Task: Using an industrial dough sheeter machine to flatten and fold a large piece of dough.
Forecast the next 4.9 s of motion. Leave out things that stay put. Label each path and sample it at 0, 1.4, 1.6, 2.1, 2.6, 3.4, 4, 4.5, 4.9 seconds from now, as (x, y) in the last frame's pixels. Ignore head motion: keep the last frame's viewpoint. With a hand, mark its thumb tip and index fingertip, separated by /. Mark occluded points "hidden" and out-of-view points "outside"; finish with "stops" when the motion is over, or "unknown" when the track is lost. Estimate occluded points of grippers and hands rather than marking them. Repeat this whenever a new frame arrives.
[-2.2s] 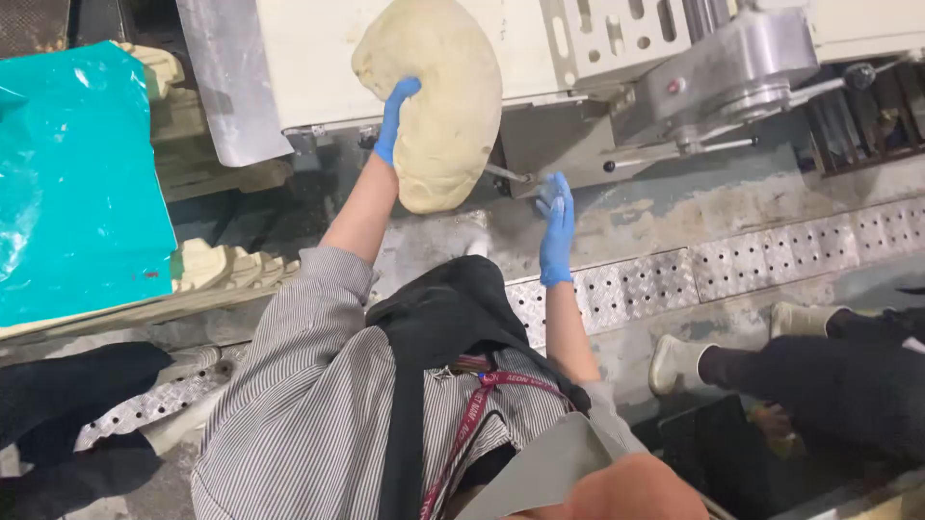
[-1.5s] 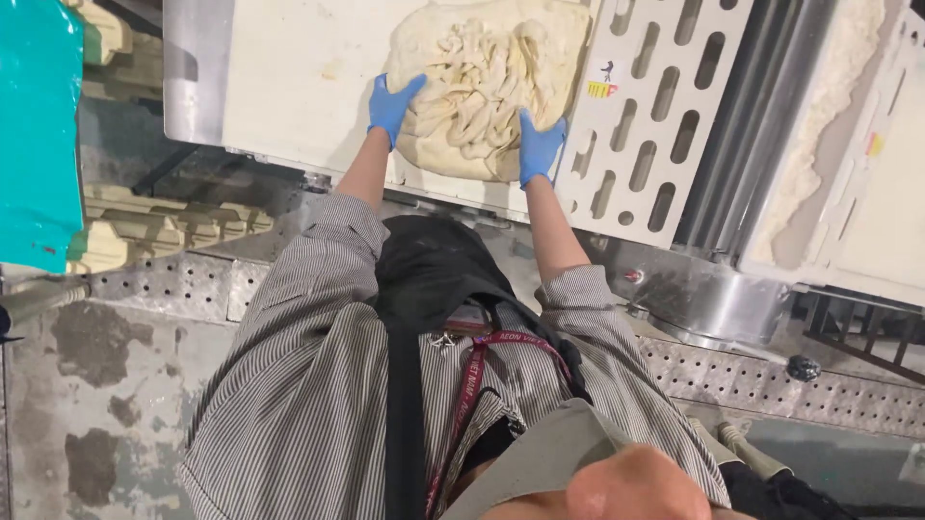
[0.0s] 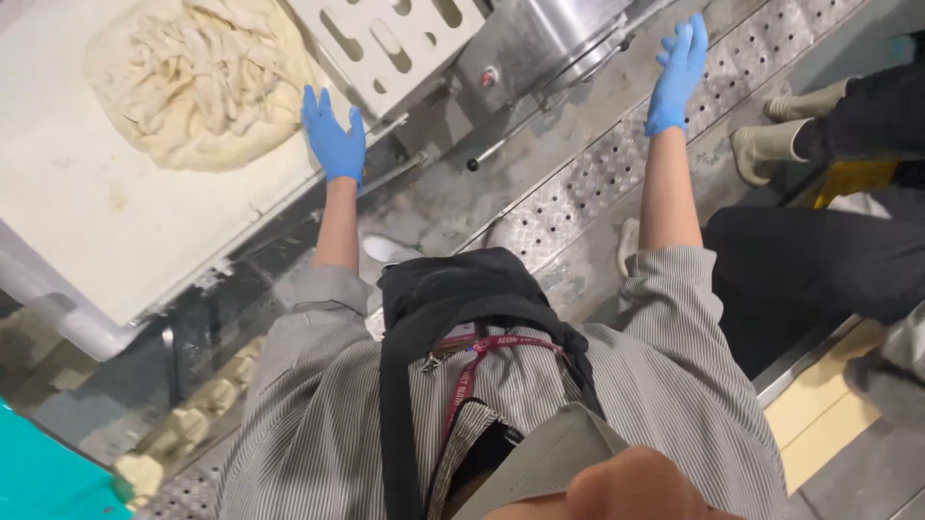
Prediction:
thickness lever with large black knob: (563, 99) (563, 99) (563, 99) (563, 99) (563, 99) (563, 99) (563, 99) (581, 94) (671, 44)
metal control bar with small black ball ends: (546, 104) (546, 104) (525, 117) (513, 129) (508, 125) (515, 130) (512, 142) (500, 144) (516, 131)
left hand: (354, 109)/(316, 91) (348, 90)/(329, 107) (344, 94)/(328, 121) (341, 97)/(324, 118) (335, 96)/(319, 118) (348, 98)/(336, 115) (427, 117)/(427, 117) (451, 139)/(465, 153) (488, 119)/(503, 137)
right hand: (689, 29)/(692, 15) outside (602, 85)/(590, 45) (584, 99)/(577, 51) (578, 98)/(572, 50) (579, 98)/(577, 51) (577, 105)/(569, 59) (581, 107)/(567, 66) (598, 80)/(602, 72)

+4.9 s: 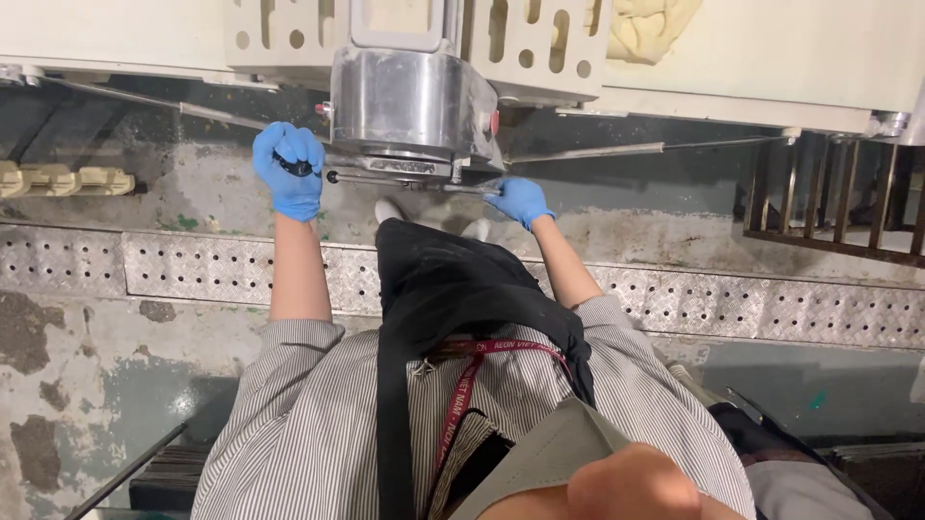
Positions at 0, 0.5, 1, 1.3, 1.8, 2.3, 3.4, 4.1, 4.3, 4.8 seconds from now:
large piece of pale dough: (647, 26) (647, 26) (647, 26) (647, 26) (647, 26) (647, 26) (647, 26) (647, 26) outside outside
thickness lever with large black knob: (295, 165) (293, 162) (293, 162) (295, 163) (350, 166) (353, 159) (347, 160) (406, 155) (408, 154) (398, 164)
metal control bar with small black ball ends: (412, 183) (412, 183) (412, 183) (411, 184) (409, 180) (418, 180) (405, 177) (437, 180) stops
left hand: (272, 127)/(282, 153) (268, 122)/(282, 154) (268, 121)/(280, 153) (267, 121)/(280, 154) (340, 131)/(349, 163) (410, 158)/(427, 118) (402, 152)/(420, 122) (447, 159)/(461, 135) (448, 151)/(466, 126) (426, 162)/(452, 138)
right hand: (483, 198)/(500, 197) (482, 195)/(498, 191) (482, 195)/(497, 189) (483, 195)/(496, 188) (480, 213)/(492, 181) (477, 211)/(486, 171) (475, 210)/(486, 170) (665, 31)/(670, 27) outside outside

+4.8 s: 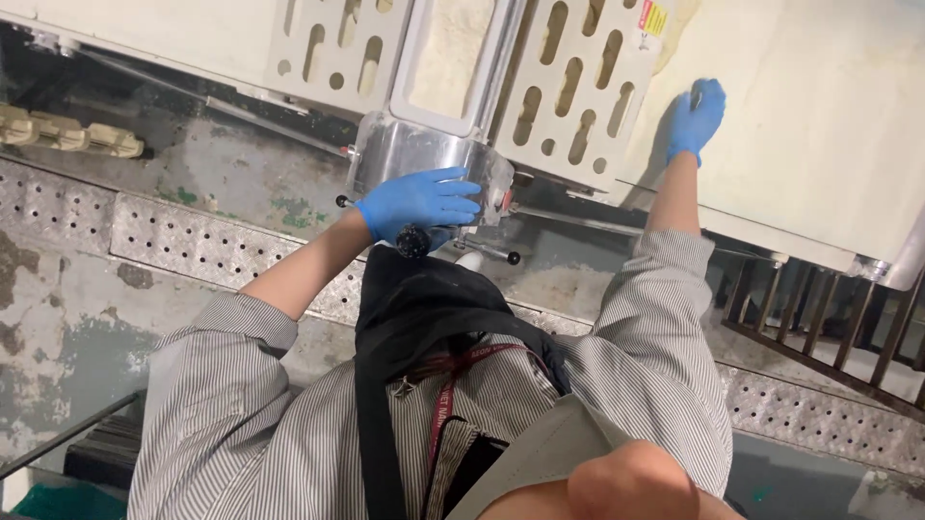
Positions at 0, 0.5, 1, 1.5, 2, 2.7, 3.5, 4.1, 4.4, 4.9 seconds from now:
thickness lever with large black knob: (413, 241) (413, 236) (414, 232) (439, 240) (441, 238) (439, 241) (439, 244) (466, 251) stops
metal control bar with small black ball ends: (437, 234) (437, 234) (419, 236) (412, 226) (410, 226) (409, 225) (409, 226) (428, 238) stops
left hand: (439, 239)/(470, 223) (449, 243)/(468, 230) (445, 239)/(465, 230) (448, 250)/(462, 242) (447, 250)/(463, 245) (460, 253)/(465, 247) (466, 257)/(470, 249) (487, 258)/(469, 240) (482, 255)/(470, 248) (480, 252)/(479, 244)
right hand: (685, 97)/(705, 78) (528, 228)/(546, 203) (485, 254)/(494, 251) (474, 261)/(488, 235) (475, 263)/(491, 227) (475, 262)/(492, 226) (476, 263)/(491, 228) (491, 261)/(499, 254) stops

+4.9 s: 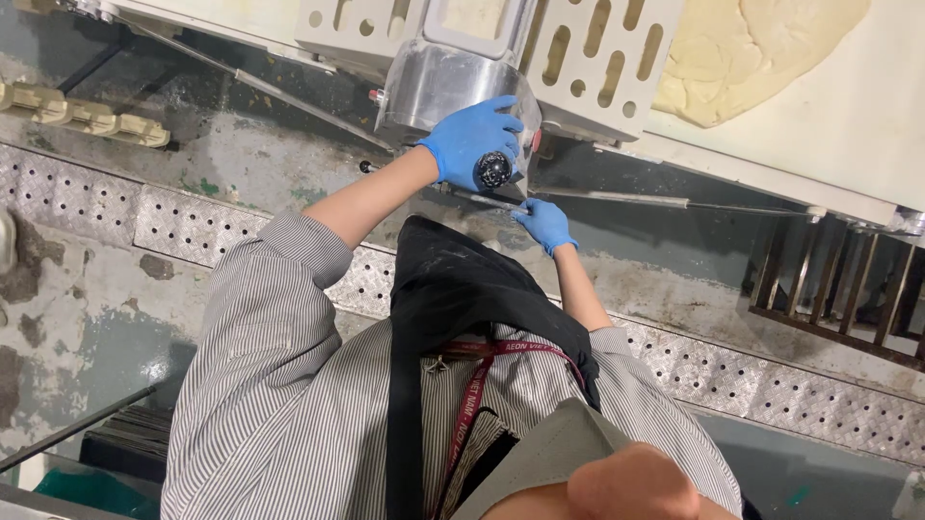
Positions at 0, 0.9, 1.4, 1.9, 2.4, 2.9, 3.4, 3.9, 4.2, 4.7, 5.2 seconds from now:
metal control bar with small black ball ends: (449, 191) (449, 190) (449, 191) (446, 189) (434, 188) stops
right hand: (512, 213)/(523, 211) (511, 212)/(522, 211) (512, 211)/(522, 211) (510, 211)/(520, 209) (497, 231)/(511, 194) stops

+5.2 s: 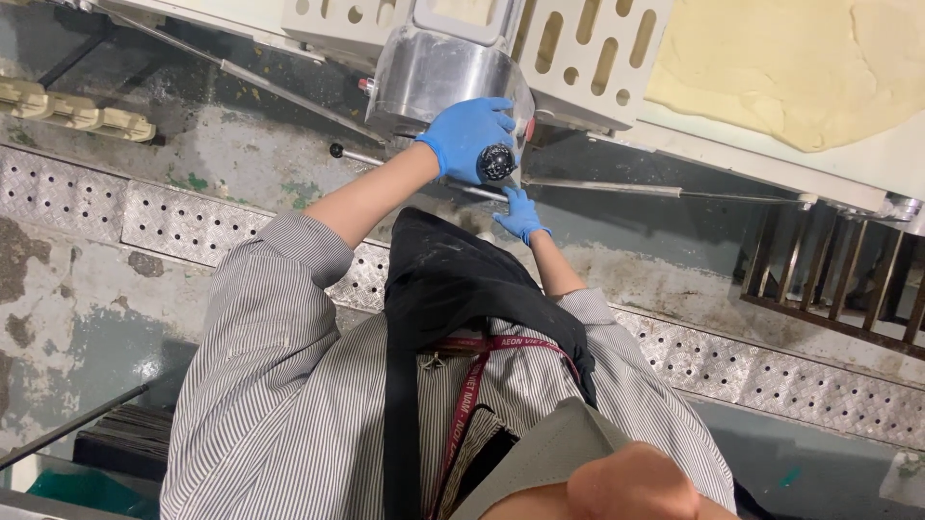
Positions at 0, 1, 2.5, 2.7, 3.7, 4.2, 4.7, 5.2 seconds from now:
thickness lever with large black knob: (496, 162) (505, 166) (502, 163) (502, 163) (501, 169) (501, 183) (493, 186) (486, 190)
metal control bar with small black ball ends: (425, 176) (442, 181) (441, 181) (441, 181) (437, 180) (431, 185) (455, 189) (455, 189)
left hand: (505, 172)/(501, 157) (505, 174)/(499, 159) (501, 167)/(498, 154) (501, 167)/(497, 152) (500, 167)/(492, 155) (497, 180)/(497, 161) (636, 185)/(651, 151) (712, 132)/(714, 107)
right hand: (492, 215)/(505, 186) (511, 194)/(517, 205) (511, 207)/(516, 201) (511, 206)/(516, 199) (506, 207)/(515, 202) (517, 206)/(521, 197) (693, 280)/(677, 283) (860, 217)/(893, 205)

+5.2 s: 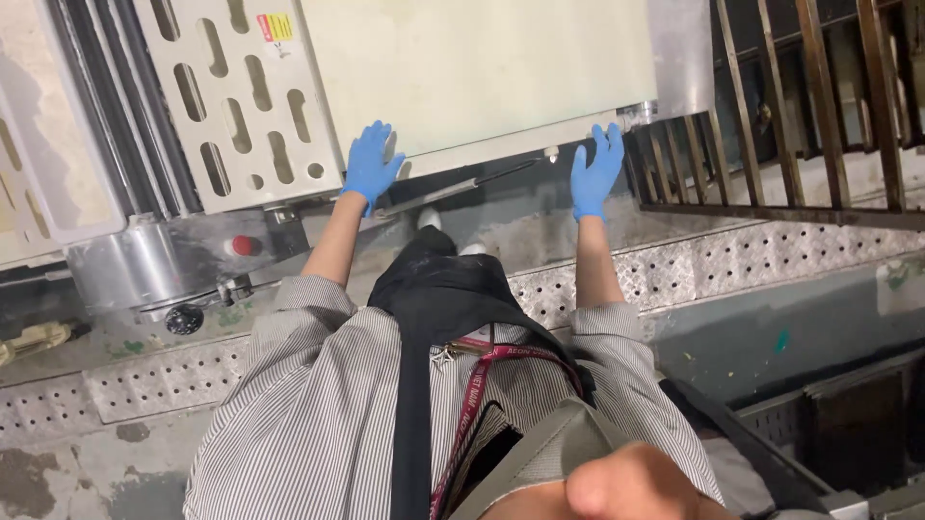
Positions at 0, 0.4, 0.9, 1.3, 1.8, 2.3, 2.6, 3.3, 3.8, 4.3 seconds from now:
large piece of pale dough: outside outside outside outside (429, 42) (405, 53) (423, 43) (494, 16) outside outside
metal control bar with small black ball ends: (231, 293) (231, 293) (231, 293) (231, 293) (231, 293) (231, 293) (252, 294) (255, 280) stops
left hand: (398, 152)/(391, 128) (496, 135)/(477, 96) (608, 105)/(591, 64) (560, 80)/(536, 49) (479, 89)/(465, 83) (394, 114)/(397, 112) (326, 262)/(329, 267) (378, 103)/(363, 123) outside outside
right hand: (582, 150)/(598, 127) (573, 58)/(621, 26) outside outside outside unknown

